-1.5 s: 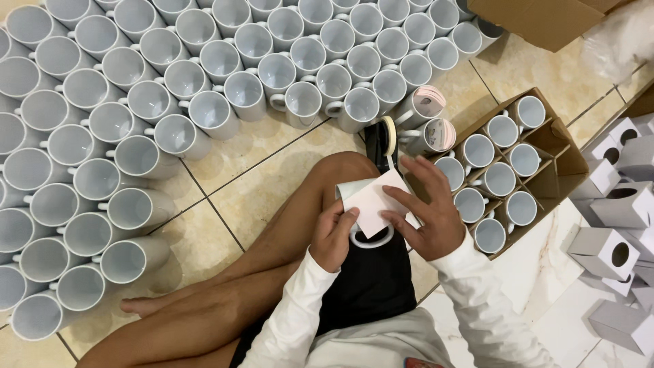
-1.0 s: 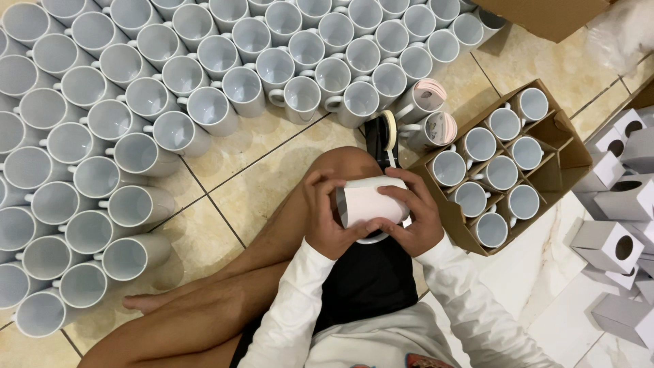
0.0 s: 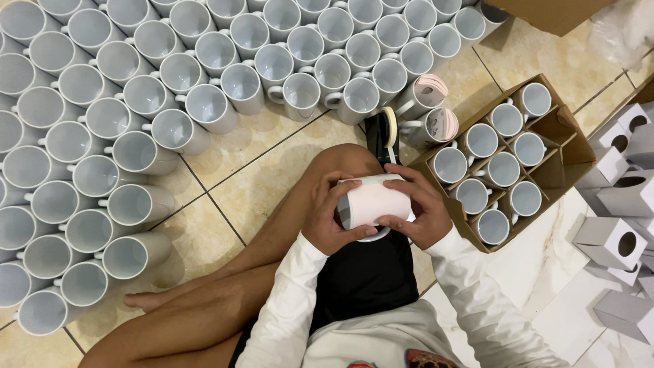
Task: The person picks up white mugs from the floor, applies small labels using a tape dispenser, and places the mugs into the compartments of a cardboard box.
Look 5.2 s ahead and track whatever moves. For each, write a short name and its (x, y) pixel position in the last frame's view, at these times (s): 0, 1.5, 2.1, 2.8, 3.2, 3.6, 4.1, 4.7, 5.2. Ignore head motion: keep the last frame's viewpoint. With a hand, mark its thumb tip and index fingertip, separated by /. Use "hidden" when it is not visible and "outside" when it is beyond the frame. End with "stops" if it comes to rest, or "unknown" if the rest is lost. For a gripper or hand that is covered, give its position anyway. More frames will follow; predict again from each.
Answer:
left hand: (378, 233)/(358, 182) (372, 223)/(354, 184) (371, 220)/(353, 182) (373, 220)/(355, 180) (375, 224)/(358, 184) (376, 227)/(357, 187) (380, 229)/(359, 190) (386, 233)/(370, 201) (381, 229)/(365, 193)
right hand: (378, 220)/(386, 184) (393, 169)/(396, 166) (397, 172)/(396, 173) (397, 192)/(397, 190) (400, 186)/(402, 187) (373, 189)/(376, 187) (370, 188)/(379, 162) (372, 180)/(380, 162) (379, 216)/(396, 160)

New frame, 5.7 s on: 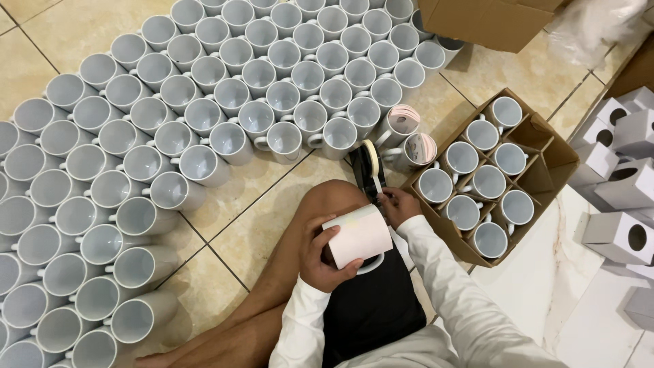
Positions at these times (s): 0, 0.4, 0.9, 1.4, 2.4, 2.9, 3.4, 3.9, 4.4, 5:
white mug: (357, 236) (356, 236) (356, 235) (356, 233) (357, 231) (357, 233) (354, 233) (352, 235) (352, 236) (330, 223)
pale pink paper label: (360, 239) (359, 239) (359, 238) (359, 235) (360, 233) (359, 235) (357, 234) (355, 237) (354, 238) (331, 225)
left hand: (362, 260)/(338, 227) (362, 259)/(336, 227) (361, 259)/(336, 225) (361, 255)/(335, 221) (358, 253)/(336, 221) (359, 255)/(336, 221) (353, 256)/(331, 222) (350, 258)/(330, 223) (350, 257)/(329, 222) (329, 243)/(305, 208)
right hand: (382, 193)/(383, 191) (379, 193)/(378, 194) (383, 205)/(385, 204) (396, 221)/(397, 218) (370, 247)/(397, 234) (371, 250)/(382, 228) (366, 253)/(379, 237) (366, 255)/(379, 232) (370, 253)/(378, 219) (355, 233)/(359, 201)

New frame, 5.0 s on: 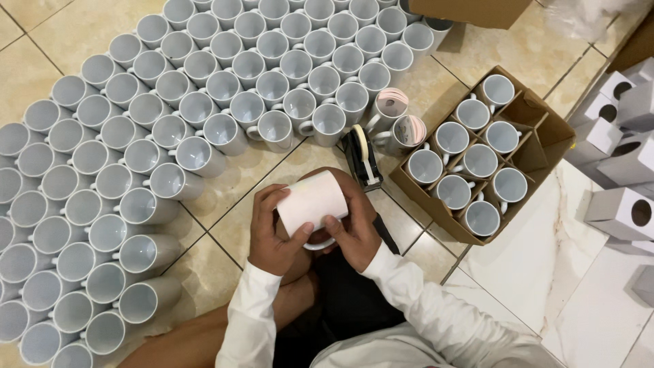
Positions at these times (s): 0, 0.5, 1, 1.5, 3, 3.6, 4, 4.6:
white mug: (312, 204) (402, 180) (499, 204) (562, 156) (552, 155) (536, 165) (531, 168) (521, 164)
pale pink paper label: (313, 206) (408, 178) (502, 227) (545, 170) (534, 161) hidden hidden hidden
left hand: (311, 223)/(286, 191) (409, 192)/(392, 158) (495, 229)/(522, 177) (538, 170)/(547, 131) (493, 206)/(501, 190) (490, 206)/(496, 191) (491, 205)/(499, 192) (366, 180)/(368, 156)
right hand: (337, 213)/(343, 183) (401, 198)/(427, 160) (499, 225)/(492, 215) (554, 169)/(561, 168) (543, 156)/(551, 155) (514, 169)/(517, 164) (513, 172)/(515, 168) (367, 145)/(359, 142)

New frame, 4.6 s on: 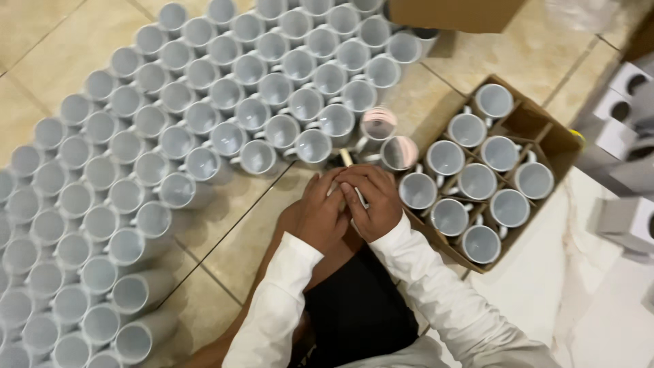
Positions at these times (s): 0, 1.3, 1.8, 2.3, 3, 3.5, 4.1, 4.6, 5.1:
white mug: (145, 337) (145, 337) (145, 337) (126, 329) (132, 343) (183, 304) (228, 275) (250, 257) (262, 246)
left hand: (350, 209)/(352, 184) outside/(114, 363) outside outside (97, 358)/(88, 353) (151, 300)/(168, 290) (205, 298)/(210, 297) (235, 268)/(242, 258) (256, 250)/(261, 241)
right hand: (344, 183)/(337, 179) (152, 343)/(139, 342) (162, 336)/(143, 333) (156, 341)/(141, 340) (135, 343)/(151, 330) (178, 273)/(171, 276) (262, 248)/(261, 225) (280, 237)/(269, 212) (368, 126)/(369, 116)

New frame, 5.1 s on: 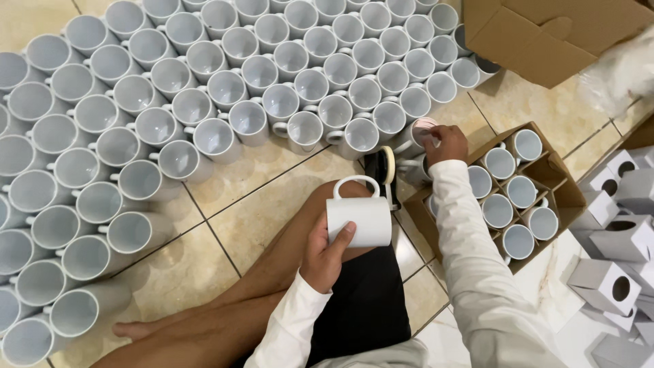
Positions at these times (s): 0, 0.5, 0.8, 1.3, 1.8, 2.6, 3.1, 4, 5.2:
white mug: (359, 221) (391, 196) (388, 196) (367, 193) (370, 213) (368, 218) (369, 219) (371, 218) (376, 220)
pale pink paper label: hidden hidden (431, 125) (378, 193) (376, 221) (371, 224) stops
left hand: (352, 223)/(353, 216) (379, 200)/(380, 193) (375, 200)/(377, 190) (363, 210)/(358, 183) (354, 225)/(364, 207) (366, 247)/(350, 200) (368, 252)/(358, 206) (369, 247)/(358, 206) (370, 247)/(355, 207)
right hand: (427, 140)/(432, 131) (426, 136)/(431, 131) (439, 125)/(444, 124) (367, 230)/(370, 216) (378, 234)/(379, 202) (379, 245)/(384, 211) (384, 242)/(386, 210) (401, 236)/(400, 196) (395, 210)/(394, 210)

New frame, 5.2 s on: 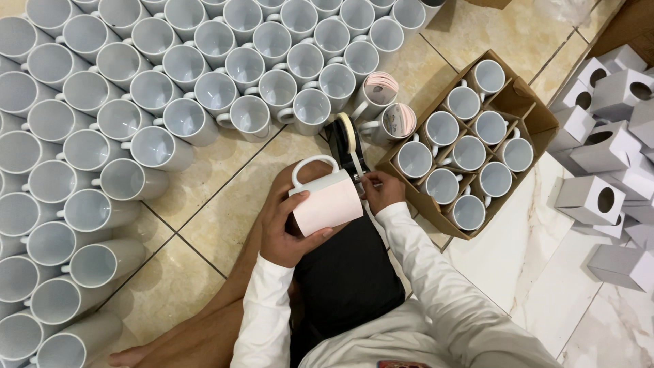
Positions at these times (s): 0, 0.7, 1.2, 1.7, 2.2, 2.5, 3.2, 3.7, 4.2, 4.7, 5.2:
left hand: (331, 227)/(305, 190) (332, 228)/(307, 193) (334, 232)/(313, 199) (338, 235)/(327, 209) (334, 236)/(321, 205) (334, 236)/(321, 206) (330, 234)/(307, 199) (331, 233)/(309, 199) (330, 233)/(308, 199) (330, 226)/(304, 190) (331, 227)/(302, 189)
right hand: (364, 178)/(364, 178) (371, 189)/(372, 188) (334, 196)/(336, 191) (330, 192)/(345, 175) (331, 208)/(338, 169) (333, 192)/(342, 171) (358, 171)/(363, 166) (366, 173)/(366, 172) (363, 180)/(364, 179) (379, 198)/(390, 183) (339, 217)/(371, 208)

